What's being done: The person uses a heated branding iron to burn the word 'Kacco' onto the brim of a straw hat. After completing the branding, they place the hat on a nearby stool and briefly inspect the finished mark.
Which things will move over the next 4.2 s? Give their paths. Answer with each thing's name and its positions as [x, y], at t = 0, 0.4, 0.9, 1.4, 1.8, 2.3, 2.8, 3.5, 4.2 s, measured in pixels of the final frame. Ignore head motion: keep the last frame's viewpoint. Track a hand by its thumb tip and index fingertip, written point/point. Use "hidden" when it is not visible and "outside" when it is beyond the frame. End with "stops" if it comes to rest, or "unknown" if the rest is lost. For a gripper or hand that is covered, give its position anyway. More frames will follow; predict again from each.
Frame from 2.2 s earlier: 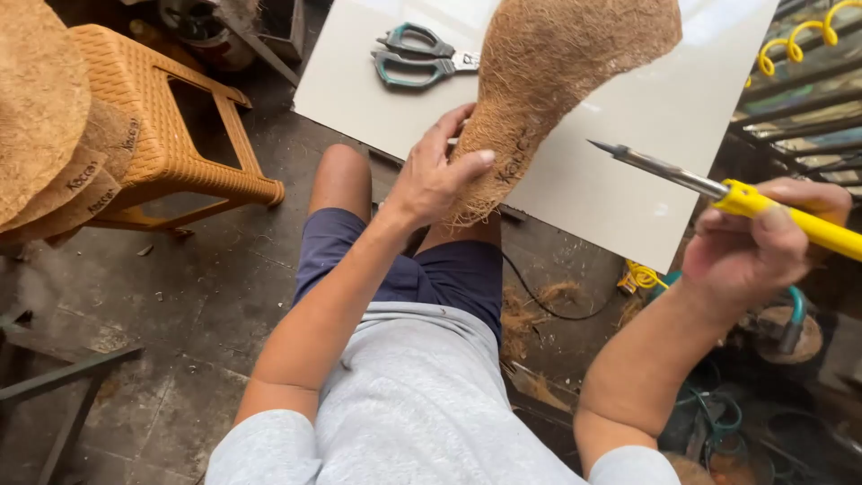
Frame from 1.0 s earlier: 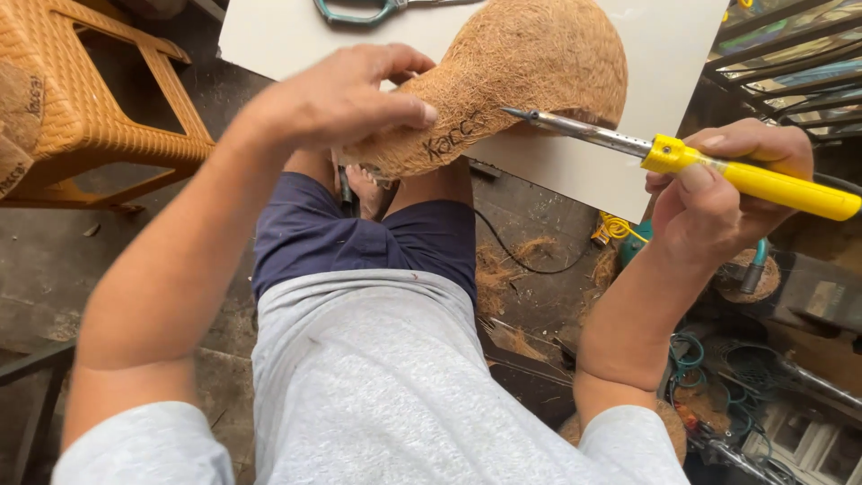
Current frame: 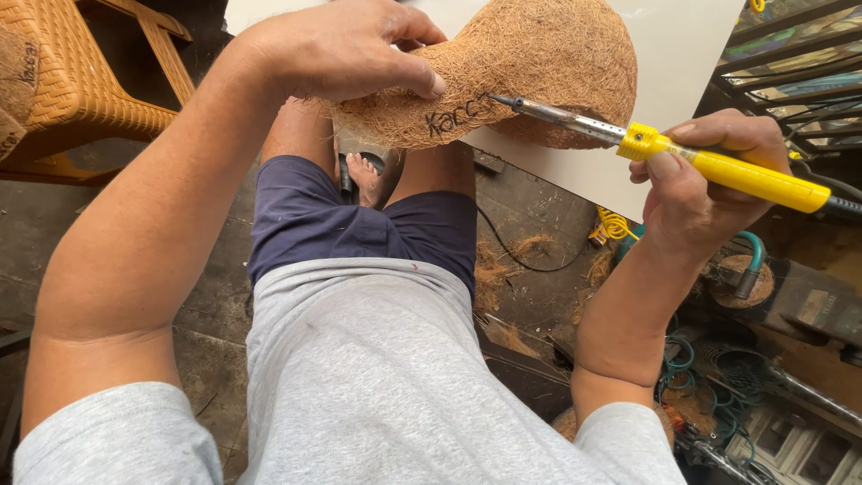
yellow-handled soldering iron: [645, 144] [645, 147] [638, 145] [618, 148] [609, 149] [605, 155] [599, 160] stops
left hand: [437, 89]/[444, 77] [433, 85]/[442, 75] [431, 89]/[440, 73] [429, 94]/[436, 68] [428, 97]/[434, 77] [427, 103]/[434, 77] [425, 110]/[437, 87] stops
right hand: [659, 147]/[690, 140] [662, 156]/[692, 145] [652, 148]/[680, 141] [632, 153]/[655, 149] [621, 157]/[644, 153] [617, 159]/[639, 157] [613, 168]/[635, 163] [608, 170]/[632, 165] [604, 172]/[631, 166]

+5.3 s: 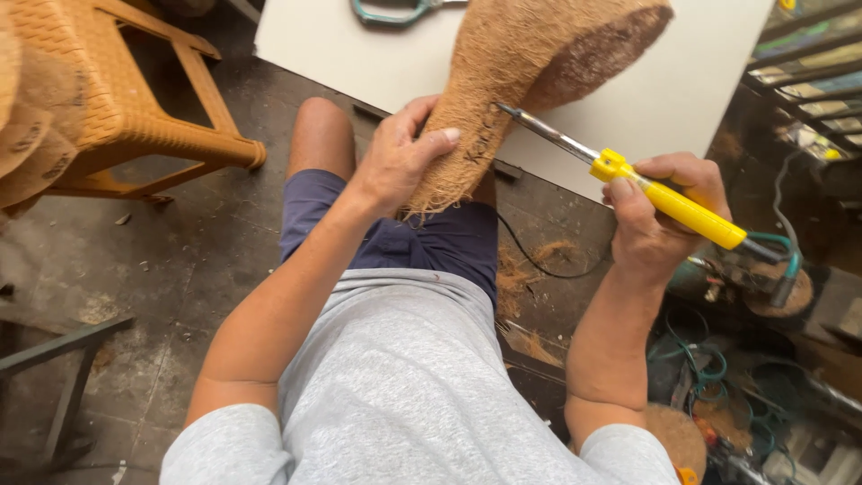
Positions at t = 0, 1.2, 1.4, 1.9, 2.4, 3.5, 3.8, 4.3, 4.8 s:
yellow-handled soldering iron: [613, 167] [613, 163] [611, 165] [612, 168] [613, 173] [616, 181] stops
left hand: [455, 134]/[459, 104] [456, 134]/[461, 106] [456, 136]/[455, 103] [456, 139]/[457, 104] [457, 140]/[457, 107] [472, 138]/[470, 108] [483, 135]/[479, 101] stops
right hand: [621, 173]/[646, 171] [621, 169]/[647, 170] [620, 169]/[643, 170] [619, 175]/[645, 176] [625, 183]/[647, 180] [627, 191]/[653, 192] [628, 192]/[652, 194] [632, 195]/[654, 198] [635, 199]/[658, 199]

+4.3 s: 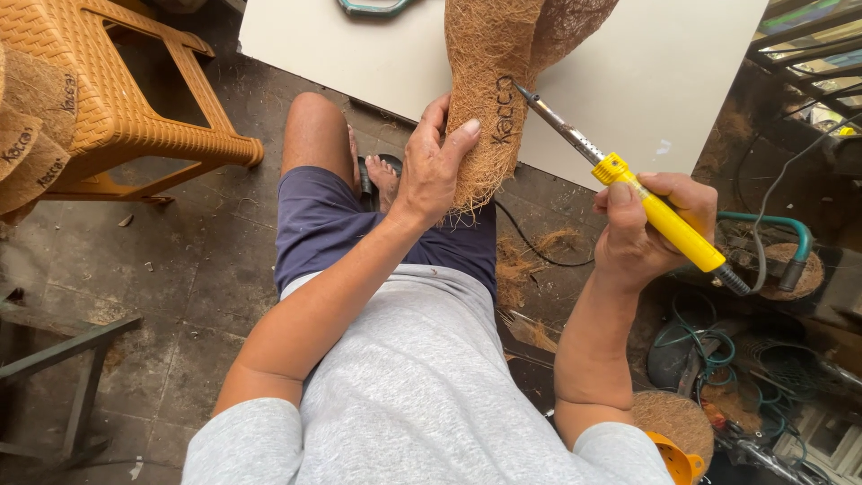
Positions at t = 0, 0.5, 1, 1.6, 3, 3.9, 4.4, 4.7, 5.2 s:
yellow-handled soldering iron: [613, 171] [616, 171] [606, 165] [603, 159] [589, 164] [588, 169] stops
right hand: [626, 185]/[650, 187] [630, 189]/[654, 188] [622, 182]/[643, 182] [617, 176]/[636, 176] [599, 180]/[622, 182] [597, 185]/[618, 191] [597, 186]/[617, 191] stops

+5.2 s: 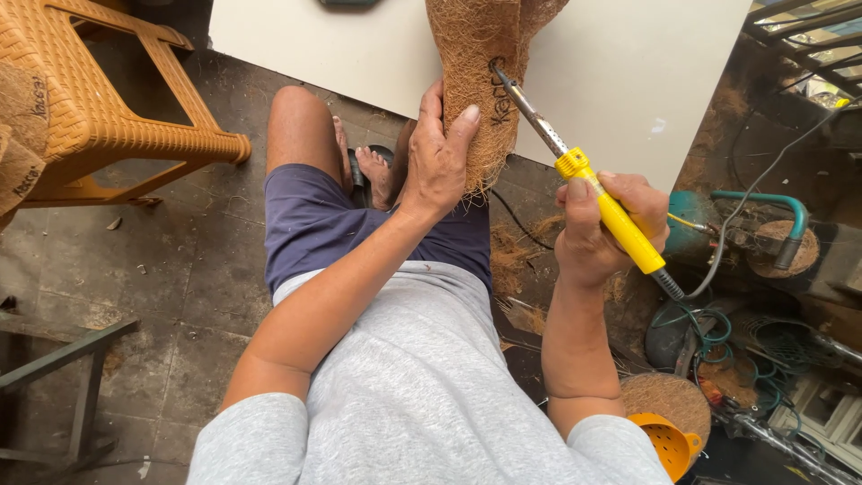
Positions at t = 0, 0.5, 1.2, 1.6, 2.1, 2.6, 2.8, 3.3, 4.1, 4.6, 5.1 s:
coconut-fiber cap: [485, 36] [485, 38] [485, 37] [484, 35] [485, 36] outside outside [477, 25] [480, 32] stops
yellow-handled soldering iron: [574, 164] [573, 165] [572, 166] [575, 163] [600, 163] [607, 159] [607, 159] [598, 161] [588, 154] [584, 154] [581, 157]
left hand: [469, 108]/[456, 75] [470, 108]/[452, 75] [469, 107]/[457, 76] [470, 107]/[455, 72] [467, 106]/[458, 77] [463, 103]/[453, 69] [457, 100]/[445, 66] [456, 106]/[434, 68] stops
right hand: [583, 182]/[605, 185] [584, 179]/[605, 184] [584, 179]/[604, 185] [584, 177]/[610, 178] [612, 178]/[636, 179] [621, 172]/[644, 173] [622, 173]/[647, 175] [611, 173]/[636, 174] [600, 168]/[626, 167] [595, 168]/[622, 169] [592, 171]/[618, 172]

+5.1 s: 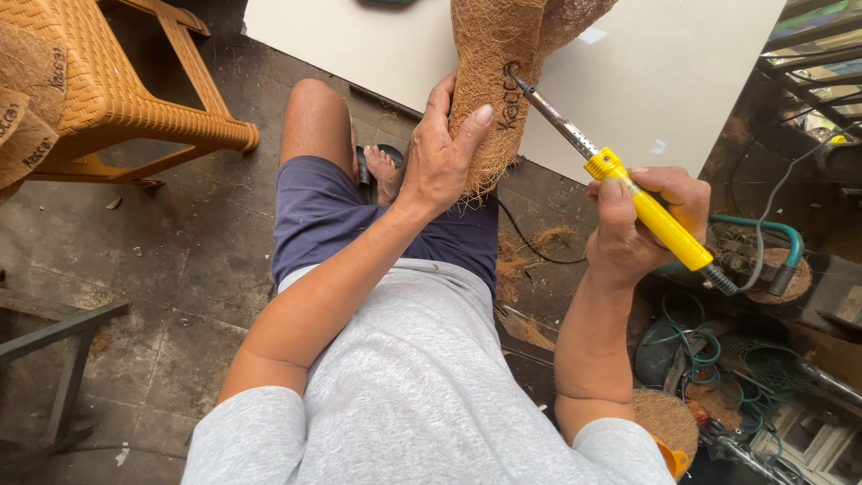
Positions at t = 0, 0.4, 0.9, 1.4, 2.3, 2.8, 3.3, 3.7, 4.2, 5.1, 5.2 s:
coconut-fiber cap: [513, 40] [513, 41] [509, 40] [538, 46] [534, 49] [534, 47] [532, 48] [533, 49] [532, 48] [554, 63] [553, 63]
yellow-handled soldering iron: [605, 166] [603, 164] [607, 164] [643, 177] [611, 173] [602, 176] [598, 176] [598, 177] [618, 181] [631, 187] [629, 185]
left hand: [485, 110]/[462, 70] [486, 109]/[463, 68] [480, 107]/[460, 69] [473, 112]/[475, 79] [461, 108]/[469, 84] [458, 107]/[468, 83] [459, 110]/[468, 84] [460, 109]/[467, 84] [459, 105]/[470, 86] [465, 88]/[448, 96] [465, 90]/[447, 98]
right hand: [615, 180]/[641, 183] [614, 178]/[639, 180] [616, 177]/[642, 178] [656, 190]/[687, 190] [623, 183]/[652, 185] [609, 186]/[640, 189] [606, 187]/[636, 189] [606, 190]/[637, 192] [629, 193]/[658, 195] [646, 200]/[677, 204] [645, 200]/[675, 201]

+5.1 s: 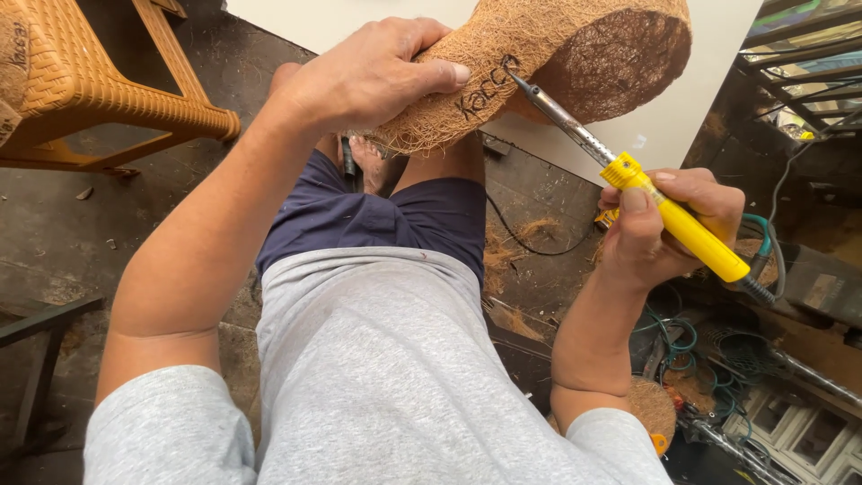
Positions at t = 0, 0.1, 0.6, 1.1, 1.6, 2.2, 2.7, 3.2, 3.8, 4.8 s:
coconut-fiber cap: [550, 47] [549, 48] [549, 49] [550, 50] [551, 50] [549, 52] [545, 76] [544, 69] [541, 60] [538, 63]
yellow-handled soldering iron: [625, 174] [623, 171] [614, 171] [607, 171] [605, 170] [608, 173] [842, 28] outside [756, 24] [592, 168]
left hand: [461, 72]/[442, 80] [461, 74]/[441, 82] [459, 76]/[435, 83] [459, 76]/[438, 82] [458, 76]/[437, 84] [456, 78]/[439, 83] [470, 81]/[480, 53] unknown
right hand: [640, 187]/[669, 190] [638, 186]/[667, 187] [627, 184]/[656, 188] [617, 185]/[647, 188] [613, 184]/[645, 187] [616, 183]/[650, 190] outside/[840, 38] outside [783, 52]/[774, 60] [607, 183]/[643, 190]

